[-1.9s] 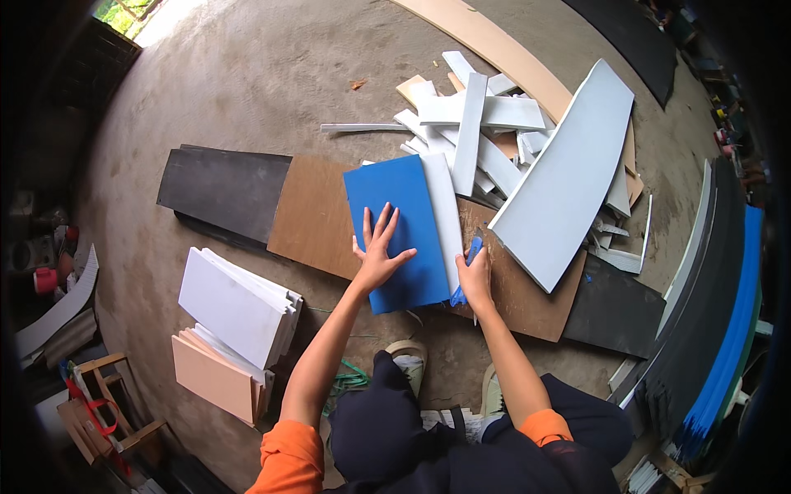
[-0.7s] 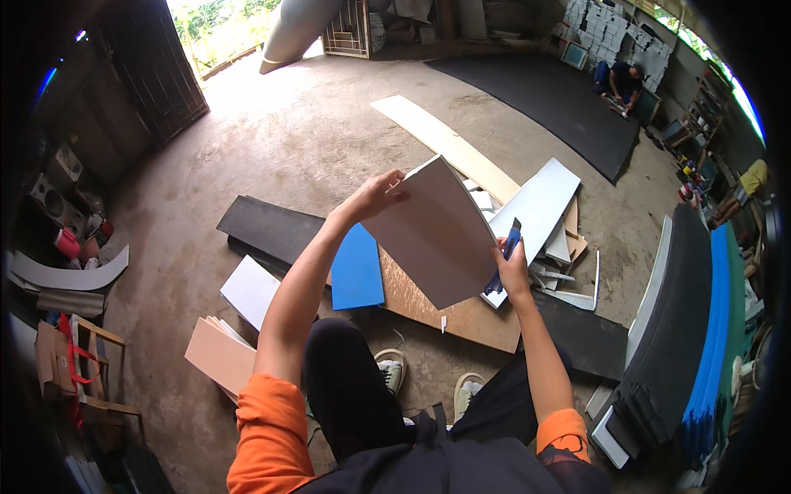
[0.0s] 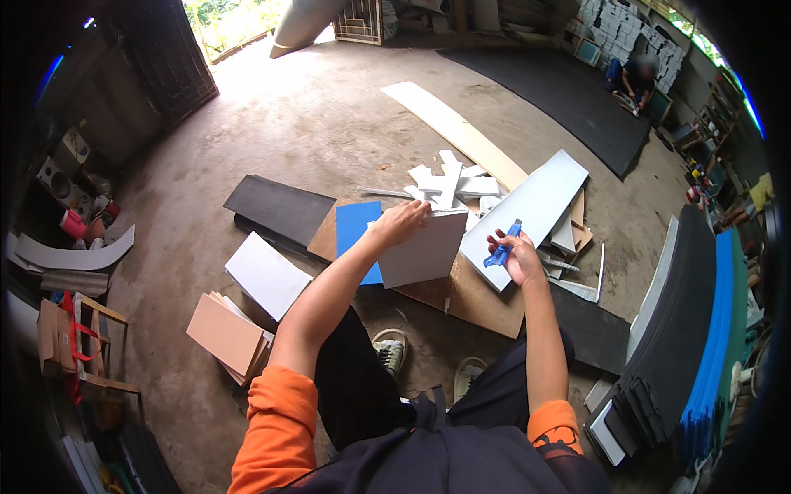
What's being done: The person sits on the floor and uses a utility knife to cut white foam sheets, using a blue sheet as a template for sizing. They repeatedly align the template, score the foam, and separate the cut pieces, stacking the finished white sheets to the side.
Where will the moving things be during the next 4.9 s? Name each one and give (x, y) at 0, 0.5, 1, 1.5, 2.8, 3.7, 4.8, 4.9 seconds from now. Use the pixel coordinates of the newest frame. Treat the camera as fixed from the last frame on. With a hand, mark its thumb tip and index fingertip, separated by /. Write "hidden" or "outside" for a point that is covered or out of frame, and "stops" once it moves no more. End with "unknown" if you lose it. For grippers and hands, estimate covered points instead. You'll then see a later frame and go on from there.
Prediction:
blue utility knife: (504, 246) (478, 232) (460, 230) (456, 232) (453, 245) (456, 252) (493, 277) (516, 249)
small white foam sheet: (420, 251) (421, 248) (423, 252) (423, 253) (420, 258) (425, 252) (412, 229) (424, 226)
left hand: (425, 223)/(426, 209) (437, 217)/(437, 204) (445, 219)/(442, 206) (443, 220)/(437, 213) (441, 231)/(441, 222) (457, 229)/(449, 221) (429, 191)/(417, 181) (418, 185)/(409, 180)
right hand: (502, 239)/(507, 226) (476, 235)/(476, 237) (459, 239)/(467, 243) (454, 241)/(464, 248) (454, 257)/(462, 259) (452, 261)/(460, 261) (485, 280)/(495, 287) (501, 256)/(514, 255)

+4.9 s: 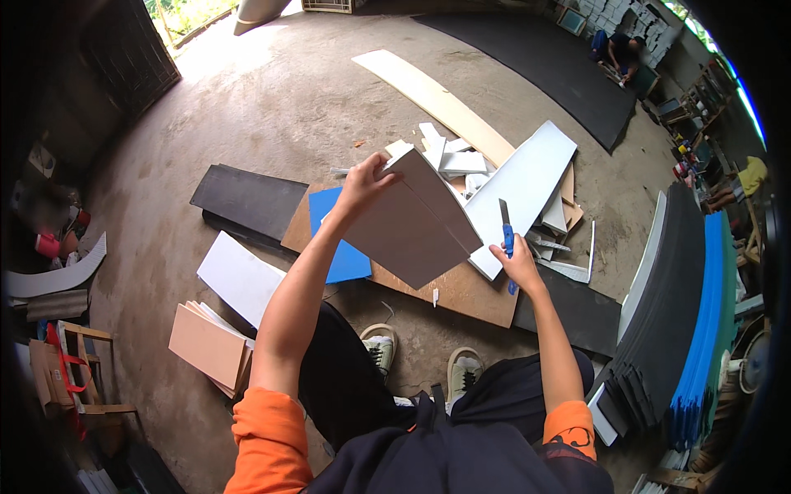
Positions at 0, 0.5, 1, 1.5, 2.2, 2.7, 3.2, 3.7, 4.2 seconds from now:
blue utility knife: (508, 241) (500, 239) (423, 234) (418, 240) (418, 240) (424, 242) (516, 261) (568, 281) (603, 269)
small white foam sheet: (408, 222) (349, 263) (327, 229) (299, 238) (237, 279) stops
white foam strip: hidden (450, 208) (457, 187) stops
long white foam sheet: (522, 191) (522, 191) (522, 191) (522, 191) (522, 191) (522, 191) (522, 191) (525, 203) (529, 260)
left hand: (399, 176)/(388, 169) (322, 201)/(317, 198) (268, 247)/(270, 245) (276, 290)/(270, 284) (264, 318)/(252, 318) (343, 279)/(341, 273) (438, 245)/(426, 233) (473, 250)/(467, 250) (433, 232)/(439, 228)
right hand: (492, 248)/(506, 246) (483, 251)/(493, 240) (421, 242)/(424, 226) (340, 262)/(344, 246) (304, 266)/(298, 255) (434, 261)/(435, 242) (512, 276)/(509, 271) (561, 286)/(559, 283) (596, 266)/(594, 262)

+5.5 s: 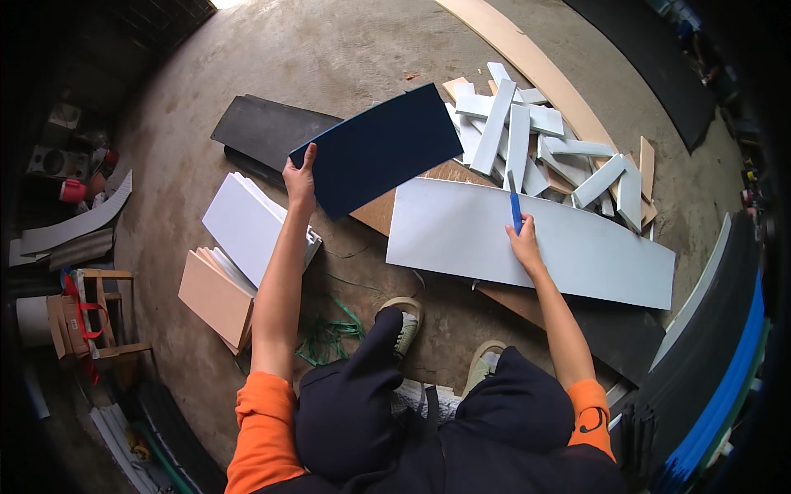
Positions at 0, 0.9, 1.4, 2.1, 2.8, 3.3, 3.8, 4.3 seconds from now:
blue template sheet: (377, 149) (448, 239) (443, 218) (455, 217) (466, 149) (441, 212) (456, 218) (453, 220)
blue utility knife: (515, 210) (558, 233) stops
white foam strip: (518, 146) (511, 140) (537, 140) stops
left hand: (316, 145)/(313, 151) (407, 210)/(388, 195) (395, 188)/(374, 170) (398, 220)/(393, 195) (452, 208)/(444, 192) (396, 176)/(382, 159) (392, 216)/(386, 200) (392, 224)/(390, 205)
right hand: (507, 226)/(523, 214) (505, 182)/(521, 186) (522, 213)/(532, 202) (514, 250)/(529, 223) (500, 213)/(503, 201) (506, 251)/(510, 237) (511, 242)/(530, 222) (507, 246)/(526, 221)

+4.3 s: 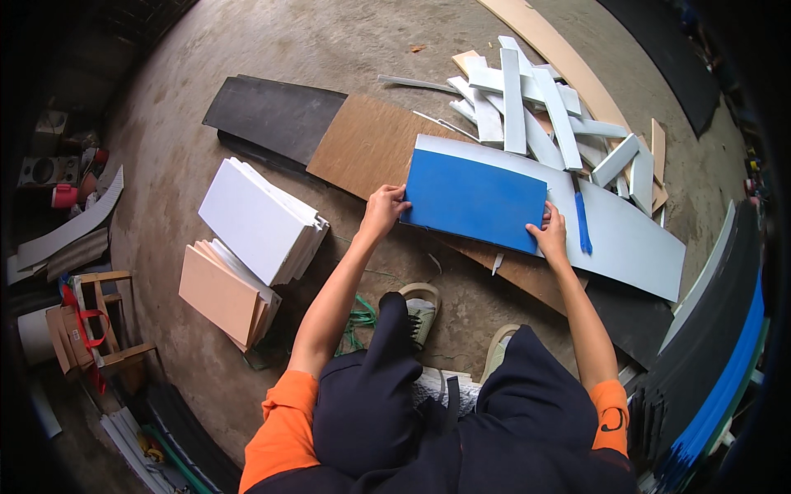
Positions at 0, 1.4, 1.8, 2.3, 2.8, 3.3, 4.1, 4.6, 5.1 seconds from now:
blue utility knife: (581, 217) (581, 217) (581, 217) (581, 217) (581, 217) (576, 207) (561, 238) (542, 204) (539, 240)
left hand: (409, 204)/(406, 184) (407, 219)/(409, 185) (401, 227)/(414, 196) (421, 236)/(419, 194) (516, 257)/(530, 200) (518, 251)/(528, 202) (513, 250)/(527, 194) unknown
right hand: (528, 227)/(547, 201) (526, 231)/(544, 202) (525, 232)/(543, 203) (526, 230)/(542, 202) (525, 235)/(540, 207) (563, 222)/(579, 209) (553, 236)/(553, 236) (538, 203)/(544, 206) (533, 221)/(537, 221)

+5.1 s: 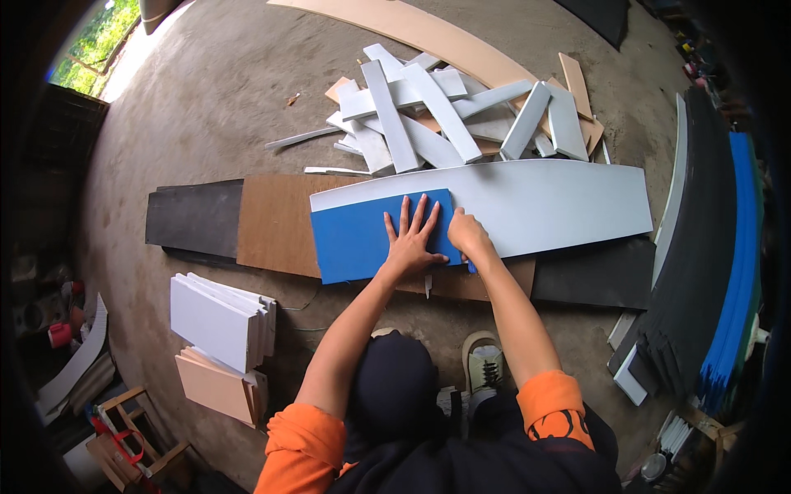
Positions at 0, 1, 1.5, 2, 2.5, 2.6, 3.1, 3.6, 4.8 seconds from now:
blue template sheet: (384, 236) (387, 234) (383, 236) (385, 240) (386, 240) (388, 236) (396, 229) (400, 223) (396, 207)
blue utility knife: (465, 243) (462, 219) (460, 242) (462, 257) (464, 273) (464, 276) (479, 220) (480, 221) (450, 185)
left hand: (444, 264)/(436, 205) (445, 266)/(435, 207) (444, 265)/(434, 205) (443, 261)/(433, 203) (442, 261)/(432, 202) (442, 260)/(432, 203) (427, 275)/(431, 222) (428, 269)/(431, 218) (434, 250)/(429, 201)
right hand: (452, 226)/(459, 222) (460, 226)/(468, 225) (449, 216)/(455, 216) (463, 272)/(466, 268) (463, 281)/(465, 276) (466, 277)/(470, 273) (478, 226)/(486, 224) (479, 226)/(484, 224) (452, 195)/(460, 192)

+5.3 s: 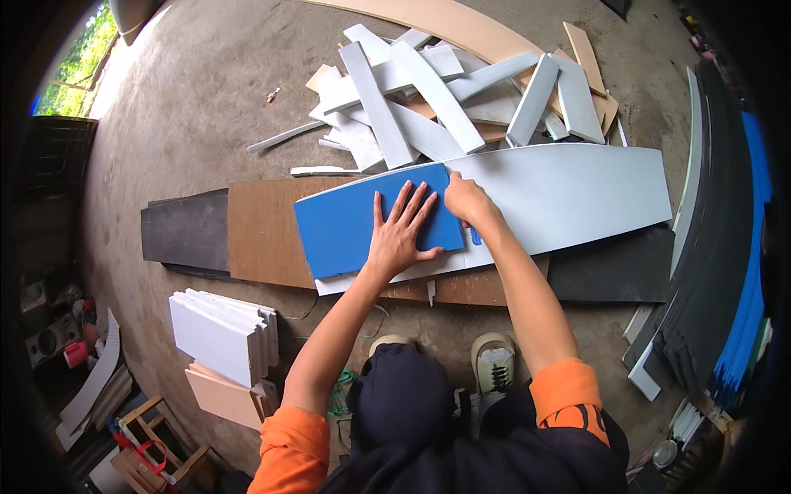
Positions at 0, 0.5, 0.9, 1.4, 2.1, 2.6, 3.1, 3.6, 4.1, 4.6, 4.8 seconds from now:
blue template sheet: (377, 221) (379, 219) (379, 219) (376, 222) (377, 218) (278, 221) (240, 227) stops
blue utility knife: (471, 225) (467, 203) (463, 185) (468, 209) (491, 335) (503, 226) (506, 219) (550, 226) (551, 217) (508, 281) (496, 289)
long white foam sheet: (489, 204) (489, 204) (489, 204) (489, 204) (489, 204) (489, 204) (481, 210) (498, 221) (491, 224) (500, 233) (498, 234)
left hand: (440, 252)/(431, 196) (440, 247)/(433, 189) (444, 252)/(432, 189) (444, 249)/(431, 189) (446, 238)/(427, 180) (341, 231)/(340, 200) (435, 210)/(425, 154) (448, 229)/(446, 188) (454, 260)/(462, 242) (463, 255)/(465, 235) (466, 256)/(465, 236)
right hand: (451, 191)/(458, 190) (468, 283)/(474, 277) (465, 194)/(472, 193) (448, 179)/(453, 177) (479, 296)/(481, 293) (501, 216)/(507, 214) (503, 210)/(509, 205) (554, 215)/(553, 210) (554, 212)/(555, 197) (501, 300)/(510, 289) (493, 308)/(505, 305)

